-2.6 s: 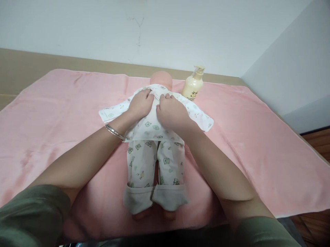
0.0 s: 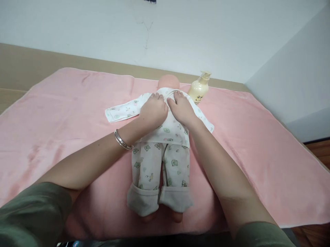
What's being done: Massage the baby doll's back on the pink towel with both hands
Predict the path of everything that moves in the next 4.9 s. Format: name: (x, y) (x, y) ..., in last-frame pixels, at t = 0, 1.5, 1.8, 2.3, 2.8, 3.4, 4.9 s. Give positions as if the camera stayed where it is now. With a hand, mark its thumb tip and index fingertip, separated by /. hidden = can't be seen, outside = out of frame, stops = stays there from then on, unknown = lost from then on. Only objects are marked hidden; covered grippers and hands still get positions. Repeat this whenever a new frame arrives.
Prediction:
left hand: (162, 101)/(163, 100) (163, 103)/(161, 102) (159, 97)/(160, 95) (160, 97)/(159, 91) (160, 97)/(161, 92) (160, 97)/(161, 92) (153, 100)/(157, 95)
right hand: (168, 97)/(171, 94) (167, 99)/(174, 90) (165, 107)/(169, 97) (166, 99)/(170, 90) (171, 98)/(169, 90) (175, 95)/(171, 81) (251, 61)/(256, 35)

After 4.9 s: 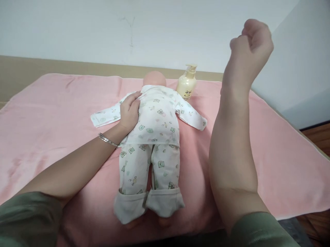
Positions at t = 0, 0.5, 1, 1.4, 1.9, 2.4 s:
left hand: (138, 99)/(144, 94) (141, 62)/(156, 65) (165, 50)/(182, 60) (145, 43)/(169, 51) (70, 19)/(115, 7) outside
right hand: (235, 48)/(238, 18) (197, 49)/(204, 11) (179, 68)/(176, 66) (176, 71)/(177, 65) (182, 72)/(179, 64) (179, 80)/(181, 63)

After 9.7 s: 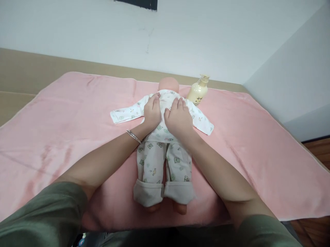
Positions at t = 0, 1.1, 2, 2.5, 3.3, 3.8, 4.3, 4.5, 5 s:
left hand: (155, 94)/(160, 93) (155, 93)/(160, 95) (154, 94)/(160, 95) (154, 94)/(162, 96) (159, 102)/(163, 95) (162, 98)/(164, 101) (161, 97)/(159, 104) (166, 101)/(164, 106) (164, 96)/(162, 104)
right hand: (167, 108)/(176, 97) (168, 100)/(168, 90) (163, 112)/(173, 99) (167, 102)/(176, 93) (167, 98)/(170, 102) (168, 100)/(170, 103) (169, 101)/(171, 106) (173, 98)/(172, 103) (172, 101)/(170, 108)

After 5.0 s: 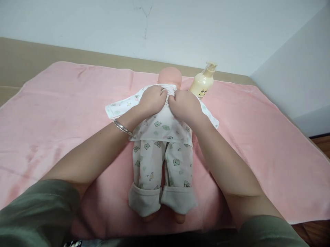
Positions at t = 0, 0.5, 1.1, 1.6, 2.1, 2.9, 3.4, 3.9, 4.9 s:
left hand: (164, 90)/(161, 98) (164, 95)/(163, 101) (161, 94)/(165, 94) (161, 93)/(163, 88) (165, 95)/(165, 94) stops
right hand: (172, 95)/(171, 103) (170, 88)/(171, 98) (170, 91)/(170, 98) (170, 94)/(172, 95) (170, 90)/(172, 92) (170, 92)/(172, 91) (171, 93)/(169, 95) (170, 98)/(167, 100) (171, 92)/(170, 88)

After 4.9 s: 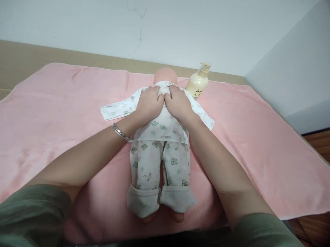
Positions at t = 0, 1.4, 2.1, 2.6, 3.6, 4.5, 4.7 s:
right hand: (167, 92)/(166, 88) (169, 94)/(167, 100) (170, 93)/(167, 96) (167, 96)/(164, 102) (165, 94)/(164, 97) (167, 92)/(166, 92) (167, 92)/(166, 92)

